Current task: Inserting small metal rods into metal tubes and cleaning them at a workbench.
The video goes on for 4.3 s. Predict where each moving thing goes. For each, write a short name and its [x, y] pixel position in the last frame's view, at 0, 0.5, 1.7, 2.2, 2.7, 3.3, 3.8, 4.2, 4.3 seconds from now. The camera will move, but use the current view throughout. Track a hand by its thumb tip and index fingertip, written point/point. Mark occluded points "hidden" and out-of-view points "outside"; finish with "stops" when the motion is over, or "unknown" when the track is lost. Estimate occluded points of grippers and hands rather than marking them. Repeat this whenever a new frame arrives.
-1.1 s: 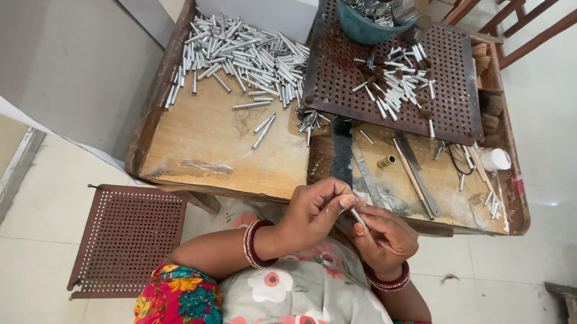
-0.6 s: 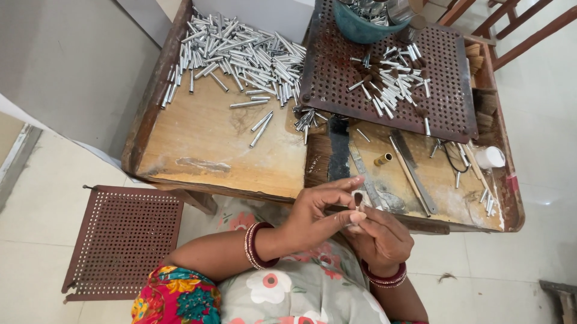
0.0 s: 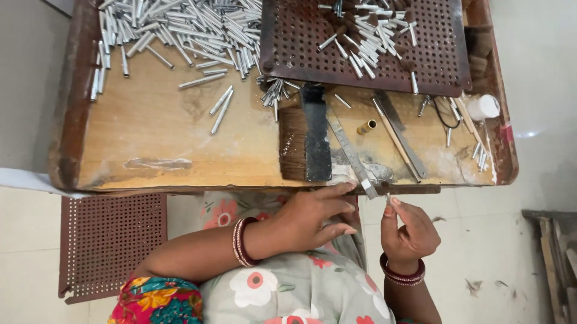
silver metal tube with brush bristles: [389, 201] [375, 204] hidden hidden hidden hidden hidden hidden hidden
small tuft of brown bristles: hidden hidden hidden hidden [338, 169] [363, 144] [380, 126] [373, 134] hidden
left hand: [353, 232]/[352, 206] [341, 229]/[338, 212] [266, 159]/[249, 121] [292, 176]/[289, 166] [296, 181]/[290, 158] [337, 194]/[332, 192] [371, 140]/[381, 86] [365, 138]/[380, 100] [365, 139]/[381, 101]
right hand: [390, 206]/[396, 200] [383, 213]/[381, 206] [303, 182]/[302, 173] [303, 166]/[307, 163] [345, 173]/[353, 165] [341, 188]/[344, 179] [390, 120]/[387, 118] [382, 131]/[378, 131] [381, 133]/[378, 132]

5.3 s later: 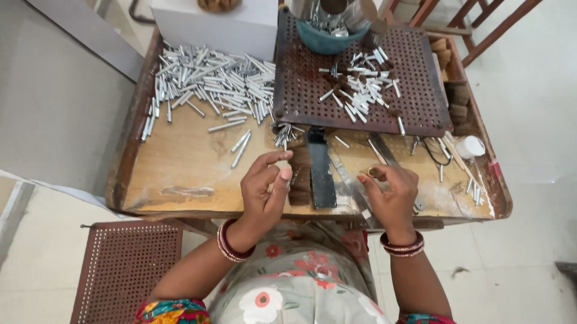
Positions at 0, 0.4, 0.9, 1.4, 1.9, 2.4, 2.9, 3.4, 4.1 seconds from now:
small brass cylinder: [372, 173] [375, 172] [375, 172] [368, 171] [367, 173] [359, 175] stops
small tuft of brown bristles: hidden hidden hidden hidden [372, 169] [373, 169] [365, 200] [377, 202] [392, 205]
left hand: [289, 172]/[286, 178] [290, 170]/[287, 172] [293, 172]/[286, 174] [291, 177]/[283, 170] [289, 176]/[282, 169] [313, 189]/[307, 180] [355, 199]/[353, 199] [351, 202]/[347, 207] [270, 146]/[276, 145]
right hand: [357, 176]/[369, 171] [364, 176]/[370, 170] [362, 176]/[374, 172] [358, 176]/[369, 173] [358, 176]/[369, 171] [374, 167]/[376, 167] [381, 202]/[378, 198] [354, 203]/[359, 201] [401, 200]/[403, 199]

